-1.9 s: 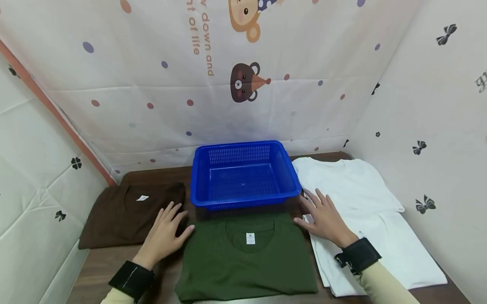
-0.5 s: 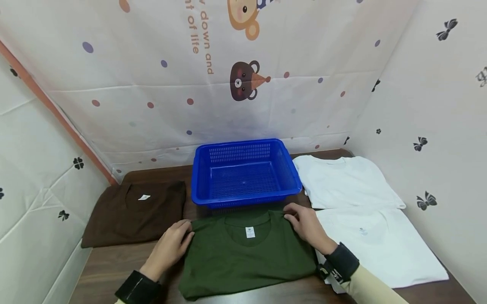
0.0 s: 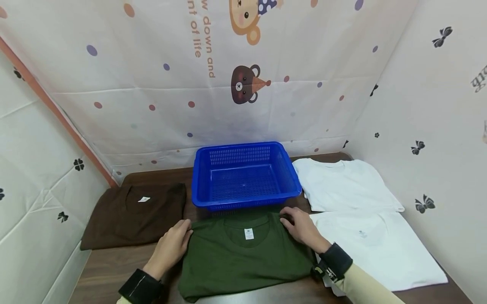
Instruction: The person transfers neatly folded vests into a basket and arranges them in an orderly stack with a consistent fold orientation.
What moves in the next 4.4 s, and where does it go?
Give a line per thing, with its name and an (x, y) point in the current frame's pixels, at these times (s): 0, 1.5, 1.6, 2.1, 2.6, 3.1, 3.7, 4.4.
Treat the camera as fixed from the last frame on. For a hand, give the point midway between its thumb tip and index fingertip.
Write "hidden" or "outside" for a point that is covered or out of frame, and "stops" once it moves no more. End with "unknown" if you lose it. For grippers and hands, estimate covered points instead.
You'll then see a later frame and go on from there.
left hand: (190, 235) (191, 242) (191, 240) (192, 237) (202, 247) (203, 245) (203, 237) (201, 227)
right hand: (282, 220) (280, 236) (281, 238) (284, 231) (285, 228) (276, 228) (283, 223) (290, 217)

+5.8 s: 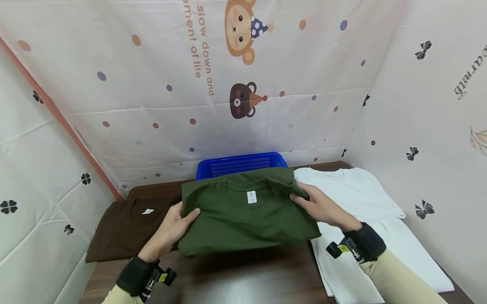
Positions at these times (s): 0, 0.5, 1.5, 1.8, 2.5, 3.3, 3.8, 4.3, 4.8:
folded green shirt: (248, 215) (244, 205) (229, 193) (229, 189) (238, 188) (243, 186) (244, 187) stops
left hand: (199, 207) (195, 197) (183, 188) (184, 183) (190, 180) (201, 171) (203, 176) (203, 180) (202, 182)
right hand: (290, 194) (283, 182) (268, 170) (267, 166) (272, 163) (277, 162) (276, 163) (270, 163) (265, 164)

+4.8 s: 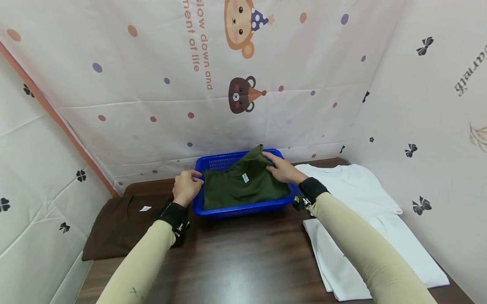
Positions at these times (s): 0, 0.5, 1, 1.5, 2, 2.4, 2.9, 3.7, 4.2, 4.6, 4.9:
folded brown shirt: (132, 225) (132, 225) (132, 225) (132, 225) (132, 225) (132, 225) (132, 225) (139, 224) (138, 231) (136, 239) (137, 245)
left hand: (201, 178) (197, 178) (187, 182) (179, 191) (175, 199) (166, 202) (152, 206) (160, 216) (160, 223) (159, 230) (161, 236)
right hand: (265, 159) (271, 160) (274, 161) (277, 160) (288, 161) (297, 164) (307, 167) (305, 170) (307, 176) (309, 181) (309, 186)

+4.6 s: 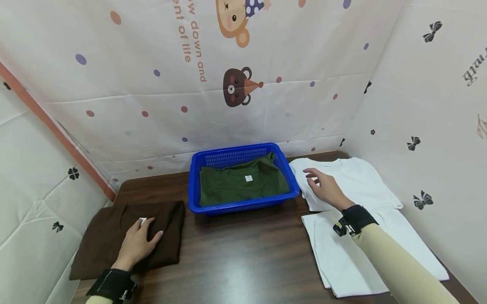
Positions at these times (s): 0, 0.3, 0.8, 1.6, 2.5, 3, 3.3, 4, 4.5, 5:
folded brown shirt: (129, 240) (130, 246) (131, 255) (137, 264) (145, 265) (145, 266) (146, 266) (171, 263) (192, 261) (208, 259)
left hand: (155, 228) (157, 234) (159, 243) (165, 253) (142, 244) (113, 250) (113, 252) (131, 250) (149, 249) (162, 247)
right hand: (308, 175) (308, 181) (308, 182) (313, 188) (313, 201) (312, 203) (310, 206) (309, 209) (307, 212) (305, 215)

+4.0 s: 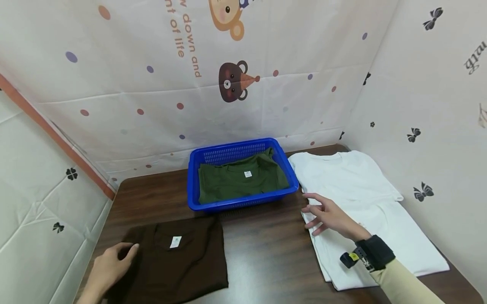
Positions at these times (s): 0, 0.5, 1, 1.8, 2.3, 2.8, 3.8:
folded brown shirt: (172, 260) (193, 257) (208, 255) (234, 254) (245, 253) stops
left hand: (132, 248) (149, 247) (162, 244) (187, 242) (199, 241) (203, 243) (197, 247)
right hand: (308, 203) (307, 206) (305, 209) (300, 213) (297, 216) (290, 218) (289, 220)

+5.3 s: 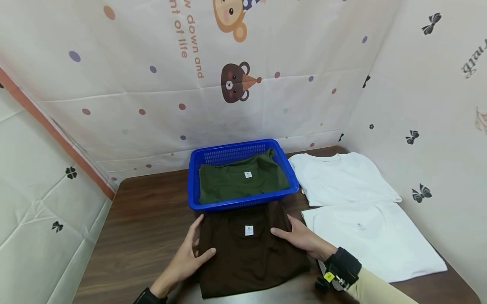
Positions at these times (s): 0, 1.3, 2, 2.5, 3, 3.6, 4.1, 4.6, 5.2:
folded brown shirt: (250, 250) (261, 251) (263, 250) (265, 246) (262, 232) (248, 204) (241, 191) (240, 182) (239, 169)
left hand: (210, 234) (228, 248) (226, 248) (225, 243) (222, 242) (202, 210) (194, 185) (195, 175) (200, 173)
right hand: (277, 220) (291, 220) (295, 218) (300, 208) (300, 193) (286, 175) (287, 161) (280, 167) (280, 159)

